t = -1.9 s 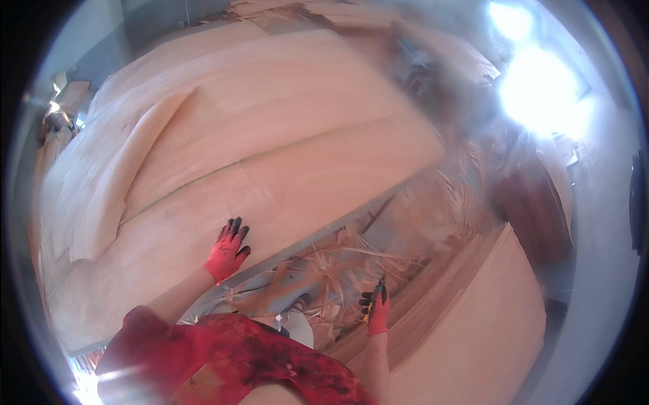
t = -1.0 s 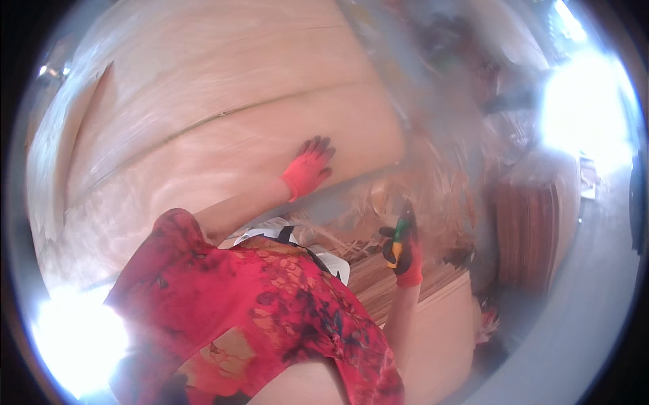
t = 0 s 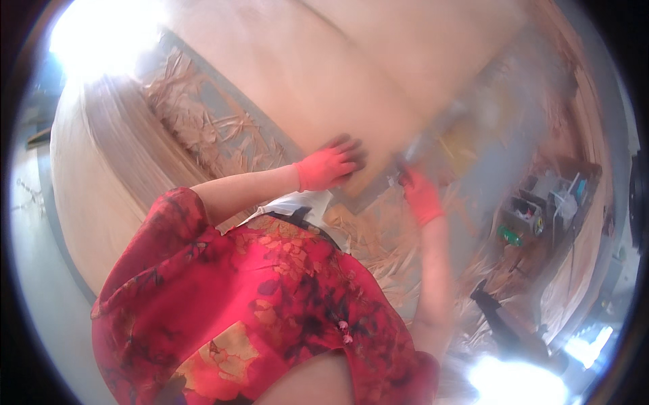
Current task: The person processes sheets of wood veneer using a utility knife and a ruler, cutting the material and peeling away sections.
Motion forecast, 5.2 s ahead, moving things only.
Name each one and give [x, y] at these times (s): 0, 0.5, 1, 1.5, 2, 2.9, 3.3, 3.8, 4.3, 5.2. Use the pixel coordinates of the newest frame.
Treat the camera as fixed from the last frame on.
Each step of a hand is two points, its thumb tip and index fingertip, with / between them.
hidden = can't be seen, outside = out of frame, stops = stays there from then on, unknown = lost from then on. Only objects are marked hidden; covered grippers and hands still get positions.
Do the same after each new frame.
green and yellow utility knife: [402, 168] [403, 161] [402, 160] [459, 216] [493, 151] [482, 80] [524, 92] [528, 58] [511, 45] [507, 45]
left hand: [350, 174]/[366, 162] [359, 170]/[365, 159] [368, 168]/[378, 151] [363, 169]/[375, 151] [362, 167]/[376, 150] [360, 174]/[371, 158] [400, 128]/[408, 105] [487, 39]/[484, 23] [489, 32]/[484, 18] unknown
right hand: [402, 176]/[400, 154] [404, 170]/[397, 151] [403, 167]/[395, 147] [453, 223]/[456, 202] [489, 158]/[490, 139] [481, 91]/[476, 75] [521, 100]/[518, 85] [525, 64]/[521, 52] [509, 51]/[503, 39] [507, 54]/[500, 42]

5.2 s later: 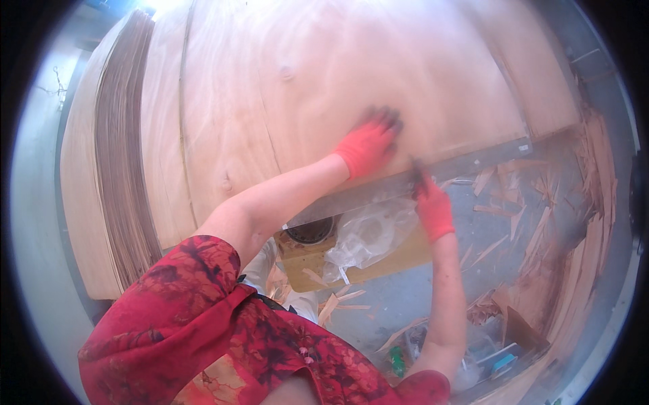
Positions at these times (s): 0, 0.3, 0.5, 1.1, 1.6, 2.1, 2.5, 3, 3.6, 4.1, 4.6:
green and yellow utility knife: [418, 174] [419, 178] [435, 201] [504, 141] [507, 146] [452, 231] [404, 246] stops
strip of white paper tape: [344, 275] [344, 275] [344, 275] [344, 275] [344, 275] [344, 275] [344, 275] [333, 283] [273, 296] [187, 310] [186, 294]
right hand: [417, 187]/[418, 165] [420, 190]/[418, 168] [443, 206]/[442, 184] [503, 148]/[503, 132] [507, 156]/[505, 136] [451, 241]/[468, 224] [380, 274]/[395, 262] [322, 295]/[321, 288] [283, 323]/[299, 305] [212, 313]/[209, 299] [211, 301]/[220, 283]

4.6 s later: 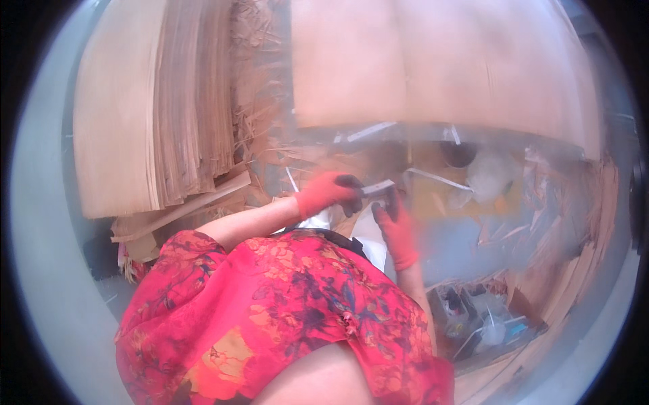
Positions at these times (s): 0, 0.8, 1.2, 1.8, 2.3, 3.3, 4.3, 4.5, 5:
strip of white paper tape: [376, 187] [475, 196] [458, 166] [417, 156] [340, 175] [504, 177] [454, 100] [455, 100] [457, 104]
left hand: [359, 198]/[364, 196] [451, 184]/[451, 185] [437, 154]/[434, 155] [376, 165]/[372, 165] [302, 183]/[300, 179] [477, 186]/[478, 186] [459, 90]/[461, 94] [463, 90]/[463, 94] [471, 99]/[468, 104]
right hand: [378, 206]/[389, 185] [483, 214]/[482, 210] [459, 189]/[467, 168] [441, 179]/[443, 158] [389, 186]/[393, 160] [485, 168]/[485, 160] [474, 117]/[496, 101] [474, 118]/[494, 102] [472, 117]/[482, 94]

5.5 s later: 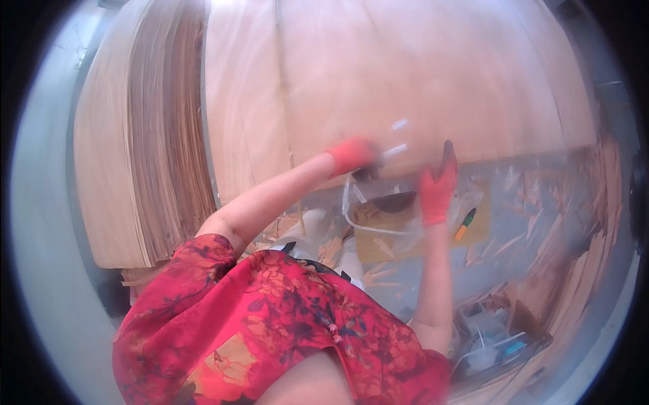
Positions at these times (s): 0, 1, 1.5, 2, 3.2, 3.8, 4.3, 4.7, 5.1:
strip of white paper tape: [352, 182] [411, 176] [417, 175] [418, 173] [424, 147] [428, 146] [432, 141] [424, 140] [425, 125]
left hand: [378, 160]/[380, 165] [480, 147]/[477, 151] [489, 143]/[484, 147] [489, 140]/[484, 146] [488, 100]/[485, 102] [480, 87]/[481, 86] [482, 95]/[477, 100] [462, 105]/[458, 107] [461, 77]/[457, 81]
right hand: [423, 166]/[445, 144] [506, 169]/[520, 155] [498, 161]/[507, 147] [486, 159]/[501, 149] [489, 161]/[489, 147] [480, 114]/[505, 90] [475, 112]/[492, 88] [476, 117]/[473, 98] [479, 117]/[476, 99]

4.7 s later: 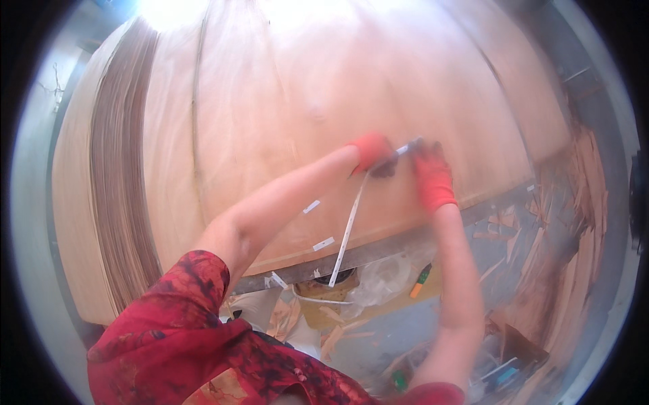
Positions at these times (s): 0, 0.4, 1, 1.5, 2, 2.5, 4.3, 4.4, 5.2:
strip of white paper tape: [356, 208] [346, 198] [424, 207] [443, 201] [444, 195] [427, 198] [161, 173] [172, 166] [397, 103]
left hand: [395, 161]/[392, 164] [385, 133]/[382, 137] [494, 168]/[490, 170] [506, 174]/[499, 175] [501, 177]/[492, 174] [489, 174]/[483, 174] [158, 176]/[163, 177] [169, 169]/[175, 170] [393, 104]/[389, 108]
right hand: [417, 169]/[412, 147] [421, 169]/[416, 147] [518, 185]/[526, 173] [504, 188]/[516, 175] [502, 186]/[519, 169] [500, 194]/[507, 177] [403, 121]/[428, 85] [402, 120]/[428, 84] [386, 121]/[396, 95]

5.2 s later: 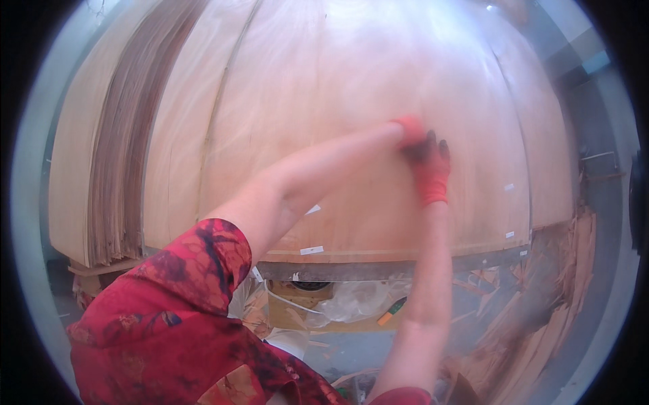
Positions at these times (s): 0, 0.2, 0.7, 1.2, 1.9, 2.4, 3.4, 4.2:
strip of white paper tape: [426, 140] [399, 142] [215, 81] [343, 151] [104, 118] [158, 205] [188, 226] [174, 216]
left hand: [422, 140]/[417, 142] [390, 140]/[384, 142] [211, 86]/[215, 90] [335, 155]/[332, 161] [106, 130]/[110, 132] [149, 211]/[152, 212] [178, 229]/[182, 231] [168, 221]/[171, 225]
right hand: [410, 153]/[428, 132] [407, 158]/[419, 140] [347, 165]/[376, 135] [334, 179]/[352, 146] [350, 167]/[348, 142] [177, 244]/[196, 223] [194, 243]/[206, 228] [193, 244]/[195, 226]

